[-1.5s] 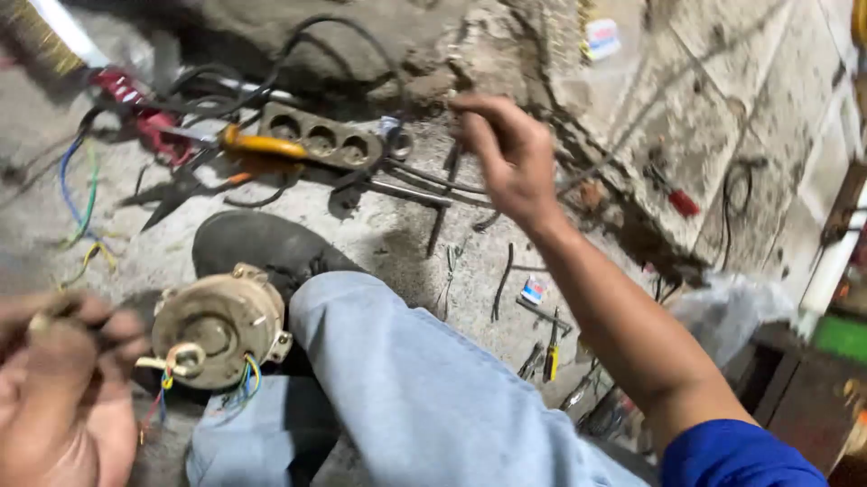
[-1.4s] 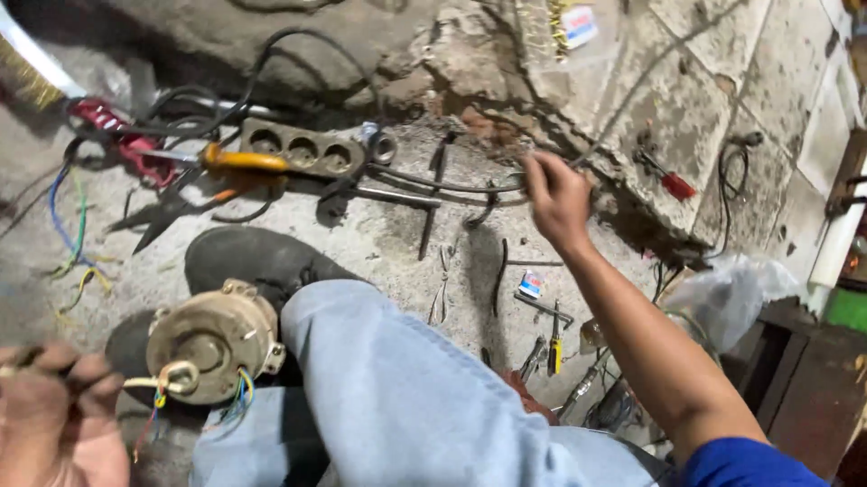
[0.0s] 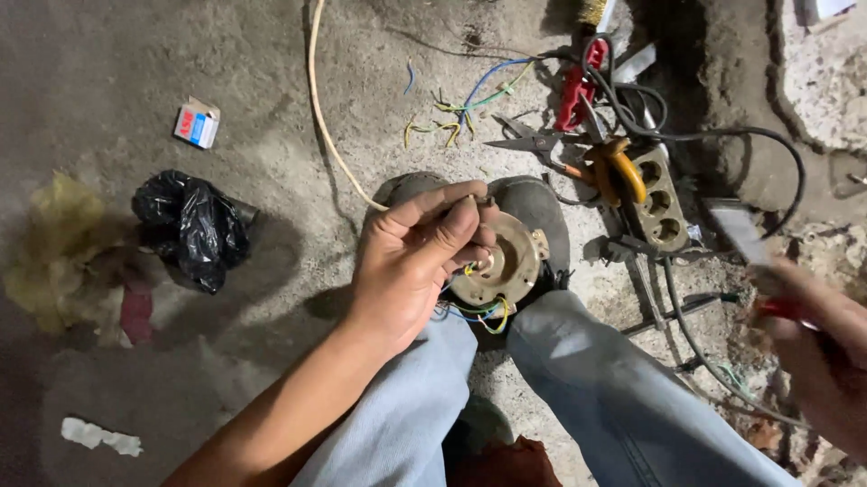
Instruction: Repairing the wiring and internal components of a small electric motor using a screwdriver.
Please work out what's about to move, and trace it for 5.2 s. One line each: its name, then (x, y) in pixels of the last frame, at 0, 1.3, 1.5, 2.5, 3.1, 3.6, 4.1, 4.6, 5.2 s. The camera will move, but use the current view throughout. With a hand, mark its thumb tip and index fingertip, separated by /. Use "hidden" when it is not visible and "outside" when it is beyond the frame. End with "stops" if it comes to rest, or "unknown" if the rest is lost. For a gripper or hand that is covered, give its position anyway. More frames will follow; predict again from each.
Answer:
red-handled screwdriver: (767, 281) (596, 290) (616, 300) (613, 301) (606, 317) (603, 332) (601, 331) (596, 320) (581, 306)
small black cable clamp: (480, 202) (482, 253) (484, 258) (467, 260) (468, 265) stops
left hand: (470, 220)/(482, 188) (471, 261)/(484, 243) (474, 268)/(484, 247) (457, 264)/(469, 246) (456, 268)/(469, 253) stops
right hand: (777, 316)/(763, 273) (624, 321)/(599, 282) (622, 327)/(627, 293) (604, 322)/(618, 290) (608, 346)/(609, 303) (610, 366)/(591, 330) (605, 370)/(597, 323) (598, 349)/(590, 305) (584, 350)/(583, 298)

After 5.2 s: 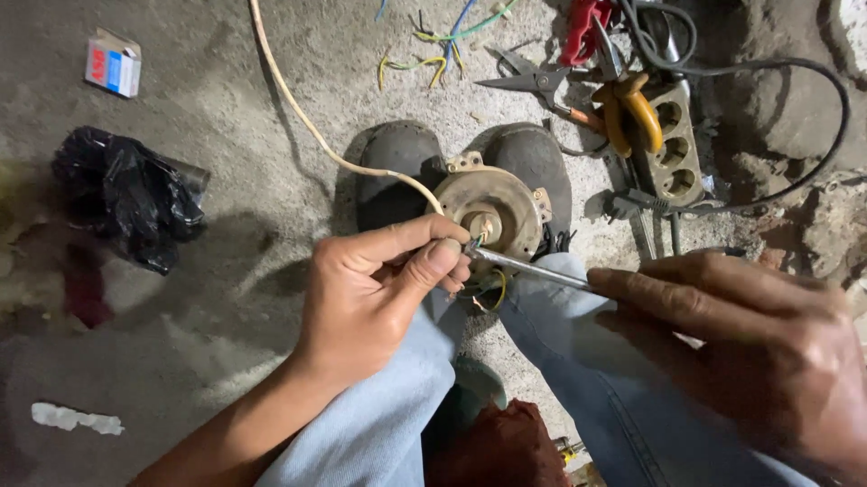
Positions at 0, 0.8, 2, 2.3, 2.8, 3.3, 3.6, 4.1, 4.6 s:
red-handled screwdriver: (596, 288) (613, 315) (594, 303) (605, 292) (625, 280) (640, 282) (658, 274) (664, 263) (649, 305)
small black cable clamp: (469, 249) (465, 262) (462, 254) (460, 258) (460, 258) (445, 234) (423, 235) (428, 237) (437, 255)
left hand: (454, 252)/(467, 235) (453, 267)/(468, 250) (450, 260)/(460, 241) (451, 265)/(463, 241) (452, 266)/(462, 240) (436, 242)/(440, 213) (420, 250)/(422, 210) (423, 244)/(429, 216) (434, 264)/(437, 232)
right hand: (599, 338)/(600, 280) (630, 335)/(595, 315) (624, 320)/(590, 287) (605, 335)/(603, 289) (635, 311)/(628, 266) (678, 310)/(635, 256) (654, 323)/(655, 263) (641, 326)/(643, 277) (655, 343)/(633, 262)

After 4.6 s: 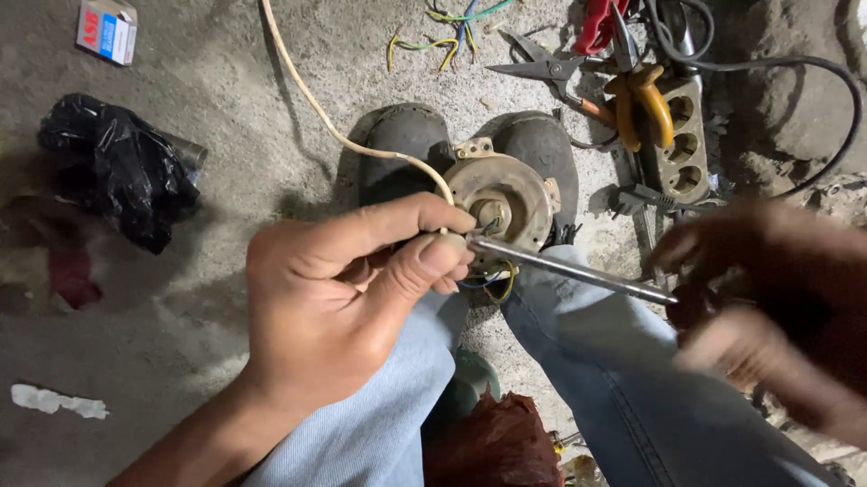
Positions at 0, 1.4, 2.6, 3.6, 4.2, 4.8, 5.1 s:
red-handled screwdriver: (669, 299) (656, 336) (640, 319) (643, 349) (634, 336) (634, 349) (631, 347)
small black cable clamp: (461, 238) (482, 311) (463, 298) (474, 310) (460, 305) (473, 313) (461, 309)
left hand: (457, 247)/(460, 214) (483, 310)/(486, 284) (467, 294)/(468, 285) (472, 303)/(474, 301) (461, 300)/(464, 291) (469, 308)/(473, 302) (464, 306)/(464, 296)
right hand: (674, 337)/(654, 255) (664, 405)/(668, 311) (651, 342)/(645, 307) (632, 410)/(657, 334) (647, 363)/(651, 326) (628, 416)/(647, 360) (655, 349)/(630, 366)

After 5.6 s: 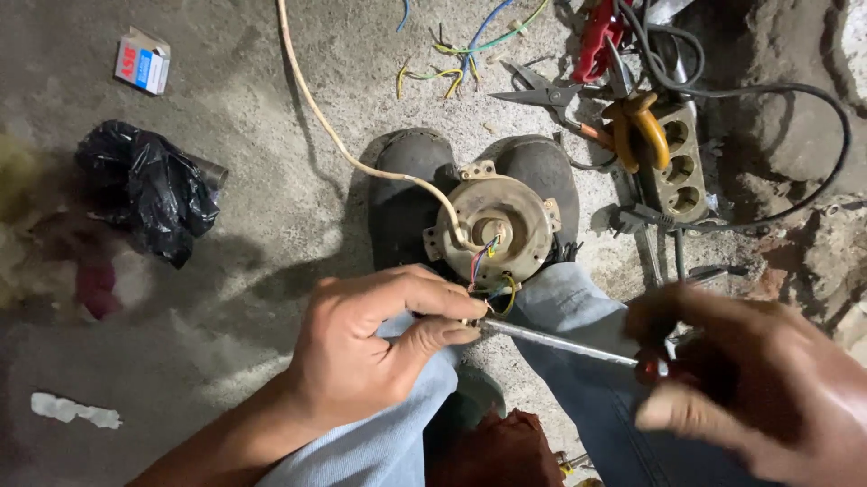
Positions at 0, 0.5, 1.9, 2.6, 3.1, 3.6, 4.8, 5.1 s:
red-handled screwdriver: (633, 363) (634, 350) (619, 322) (622, 325) (621, 329) (636, 320) (623, 236) (621, 226)
small black cable clamp: (474, 322) (473, 321) (461, 304) (465, 301) (470, 309) (477, 308) (483, 232) (485, 218)
left hand: (475, 321)/(478, 311) (469, 320)/(471, 312) (465, 309)/(466, 295) (467, 304)/(466, 292) (473, 312)/(469, 299) (473, 308)/(478, 298) (479, 234)/(482, 226) (479, 224)/(483, 212)
right hand: (630, 415)/(632, 352) (625, 399)/(658, 356) (627, 333)/(622, 315) (613, 366)/(622, 319) (652, 333)/(618, 330) (633, 373)/(645, 313) (633, 259)/(629, 225) (630, 262)/(640, 214)

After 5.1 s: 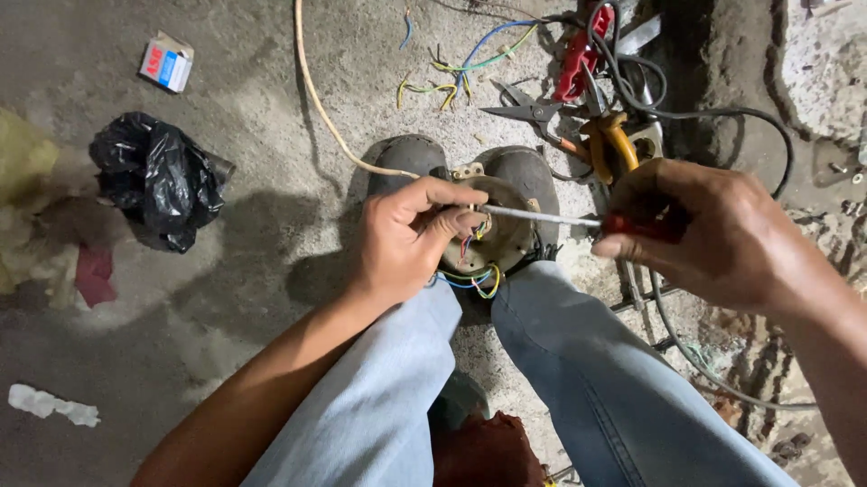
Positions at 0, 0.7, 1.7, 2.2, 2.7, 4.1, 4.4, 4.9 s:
red-handled screwdriver: (597, 223) (613, 249) (621, 260) (608, 249) (611, 251) (538, 222) stops
small black cable clamp: (478, 208) (483, 219) (492, 238) (498, 232) (495, 232) (496, 206) (411, 202) (428, 203)
beige power cable with colored wire ends: (339, 141) (339, 141) (339, 141) (339, 141) (339, 141) (339, 141) (339, 141) (365, 147)
left hand: (473, 213)/(477, 204) (478, 222)/(480, 214) (489, 242)/(491, 233) (490, 231)/(501, 229) (493, 237)/(501, 226) (504, 216)/(504, 167) (413, 211)/(413, 174) (430, 214)/(420, 181)
right hand: (604, 254)/(614, 215) (608, 293)/(615, 242) (635, 275)/(612, 268) (627, 266)/(623, 256) (639, 254)/(617, 249) (513, 224)/(513, 205) (520, 190)/(513, 173) (482, 261)/(473, 255)

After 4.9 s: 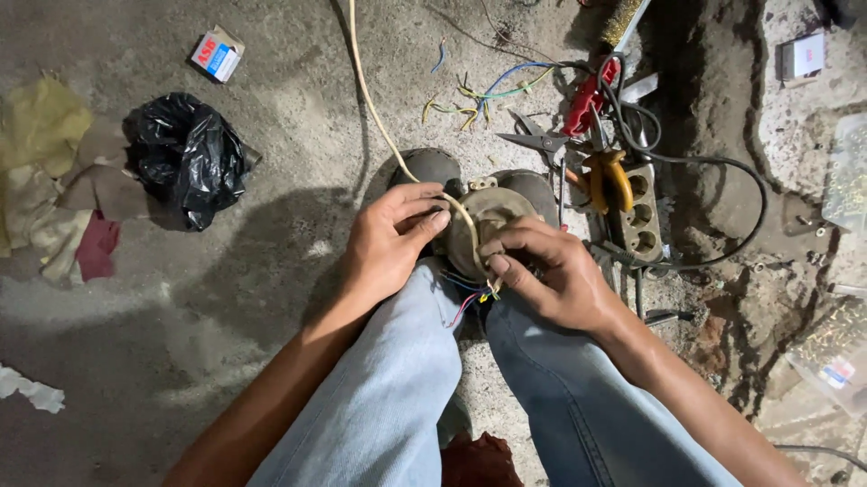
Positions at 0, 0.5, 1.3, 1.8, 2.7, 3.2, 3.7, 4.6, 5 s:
small black cable clamp: (442, 206) (467, 199) (435, 200) (459, 196) (471, 202) (481, 205) (488, 208) (495, 187) (487, 187)
beige power cable with colored wire ends: (392, 146) (378, 145) (387, 151) (492, 123) (505, 124) (523, 126) (530, 127) (506, 138) (521, 141)
left hand: (444, 215)/(435, 186) (469, 205)/(469, 180) (437, 206)/(436, 190) (452, 204)/(452, 177) (479, 217)/(477, 184) (490, 215)/(483, 183) (495, 226)/(491, 186) (502, 205)/(502, 176) (493, 205)/(496, 178)
right hand: (493, 256)/(485, 251) (507, 240)/(508, 211) (485, 243)/(470, 236) (517, 191)/(519, 188) (533, 178)/(528, 169) (513, 207)/(513, 194) (508, 208)/(519, 199) (500, 238)/(526, 190) (482, 249)/(520, 184)

